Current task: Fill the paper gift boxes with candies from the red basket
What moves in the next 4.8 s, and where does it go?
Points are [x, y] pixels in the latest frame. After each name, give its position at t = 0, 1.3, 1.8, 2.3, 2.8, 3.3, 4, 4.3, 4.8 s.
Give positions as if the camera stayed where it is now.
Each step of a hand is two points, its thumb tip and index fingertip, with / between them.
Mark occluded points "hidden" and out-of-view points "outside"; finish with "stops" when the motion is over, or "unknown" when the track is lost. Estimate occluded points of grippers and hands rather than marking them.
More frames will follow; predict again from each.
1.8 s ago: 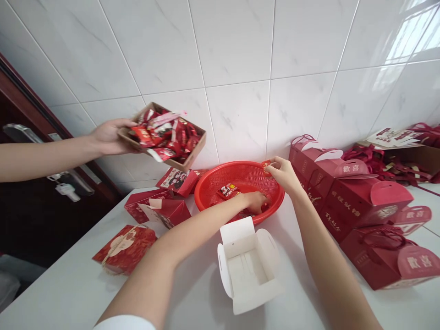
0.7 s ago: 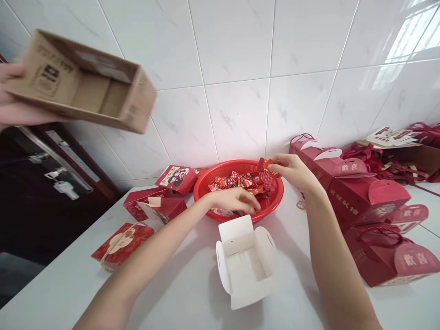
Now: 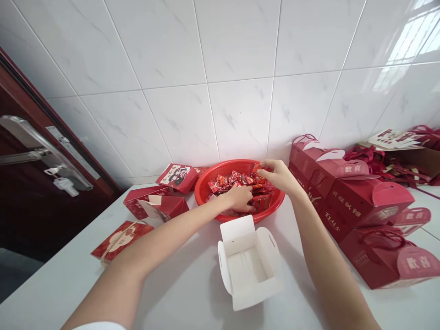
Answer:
bunch of red and gold wrapped candies: [258, 171] [254, 174] [253, 176] [249, 176] [250, 174] [247, 176] [256, 175] [245, 237] [240, 270]
left hand: [254, 208]/[247, 208] [246, 208]/[248, 214] [239, 212]/[242, 216] [242, 183]/[241, 175] [238, 178]/[233, 166] [236, 173]/[227, 157] [228, 181]/[231, 179] [226, 199]/[229, 198] [219, 204]/[224, 203]
right hand: [259, 171]/[255, 173] [255, 176]/[256, 178] [254, 176]/[255, 177] [252, 176]/[254, 176] [253, 174]/[255, 174] [247, 176]/[249, 175] [256, 176]/[253, 177] [245, 232]/[246, 242] [251, 228]/[235, 221]

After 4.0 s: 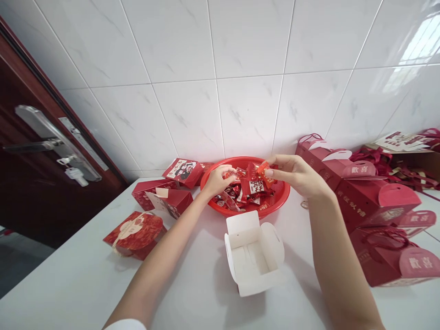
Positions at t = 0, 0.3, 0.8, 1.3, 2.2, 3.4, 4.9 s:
bunch of red and gold wrapped candies: [264, 171] [251, 229] [245, 260] stops
pink and red cartoon wrapped candy: hidden hidden hidden hidden hidden [249, 184] [255, 171]
left hand: [234, 177]/[237, 175] [233, 194]/[235, 193] [225, 198]/[230, 197] [236, 205]/[250, 198] [233, 211]/[240, 196] [242, 188]/[249, 184] [241, 211]/[237, 207]
right hand: [265, 171]/[262, 173] [254, 224]/[253, 233] [259, 221]/[243, 214] [287, 195]/[274, 183] [276, 195]/[265, 188] [250, 190]/[250, 189] [258, 172]/[258, 168]

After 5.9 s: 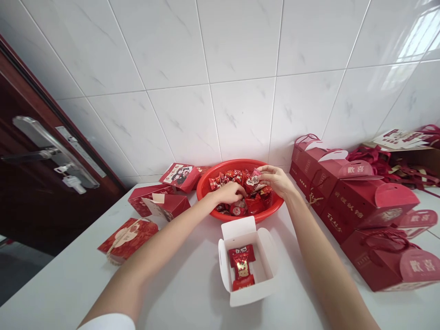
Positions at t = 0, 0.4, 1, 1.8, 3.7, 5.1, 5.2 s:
small gift box with white interior and flaps: [246, 262] [246, 262] [246, 262] [246, 262] [246, 262] [250, 271] [249, 270]
pink and red cartoon wrapped candy: [253, 181] [253, 181] [256, 182] [257, 183] [255, 184] [240, 276] [240, 276]
left hand: [238, 197]/[246, 199] [240, 213]/[249, 202] [244, 208]/[246, 204] [227, 187]/[234, 190] [232, 220]/[233, 200] [224, 271]/[241, 238] [223, 272]/[241, 235]
right hand: [255, 178]/[258, 172] [255, 179]/[258, 173] [255, 177]/[255, 172] [255, 176]/[257, 172] [255, 176]/[258, 173] [250, 246]/[235, 249] [249, 240]/[234, 242]

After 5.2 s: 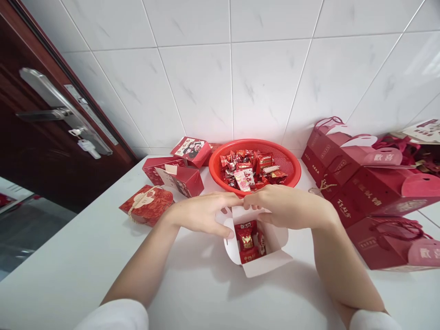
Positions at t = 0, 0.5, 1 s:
small gift box with white interior and flaps: [256, 239] [252, 234] [246, 232]
left hand: [238, 237]/[254, 208] [231, 240]/[243, 204] [226, 245]/[237, 224]
right hand: [262, 213]/[247, 214] [285, 220]/[276, 212] [270, 236]/[282, 220]

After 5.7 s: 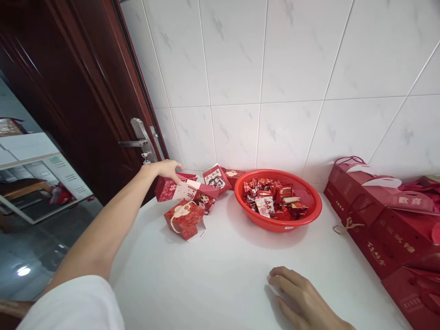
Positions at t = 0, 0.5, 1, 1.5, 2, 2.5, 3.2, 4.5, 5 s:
red patterned gift box with gold characters: [173, 187] [238, 185] [275, 259] [271, 260] stops
red candy packets with white print: hidden hidden hidden hidden hidden hidden [272, 190] [284, 189] [281, 192]
left hand: [179, 184]/[180, 170] [223, 180]/[229, 170] [263, 242]/[265, 222] [271, 216]/[267, 220] [264, 217]/[269, 199] [257, 214]/[265, 206] [275, 201]/[280, 185] [272, 185]/[270, 181] [275, 193]/[273, 185]
right hand: [281, 295]/[268, 288] [296, 227]/[290, 212] [281, 228]/[302, 241] [278, 226]/[297, 241] [299, 201]/[299, 208] [286, 194]/[285, 197] [276, 197]/[275, 193] [289, 185]/[294, 192] [284, 200]/[283, 191]

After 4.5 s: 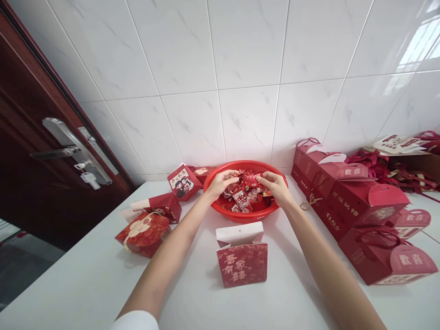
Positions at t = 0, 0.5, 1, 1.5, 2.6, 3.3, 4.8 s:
red candy packets with white print: [252, 182] [250, 185] [249, 183] [248, 189] [251, 196] [249, 193] [250, 179]
left hand: [240, 179]/[239, 174] [244, 187]/[243, 178] [242, 188]/[242, 174] [243, 187]/[243, 176] [231, 178]/[234, 178] [230, 191]/[226, 187] [249, 179]/[247, 173]
right hand: [255, 176]/[262, 182] [252, 193]/[251, 183] [249, 187]/[250, 182] [246, 193]/[248, 188] [248, 190]/[254, 192] [250, 193]/[250, 193] [255, 178]/[251, 176]

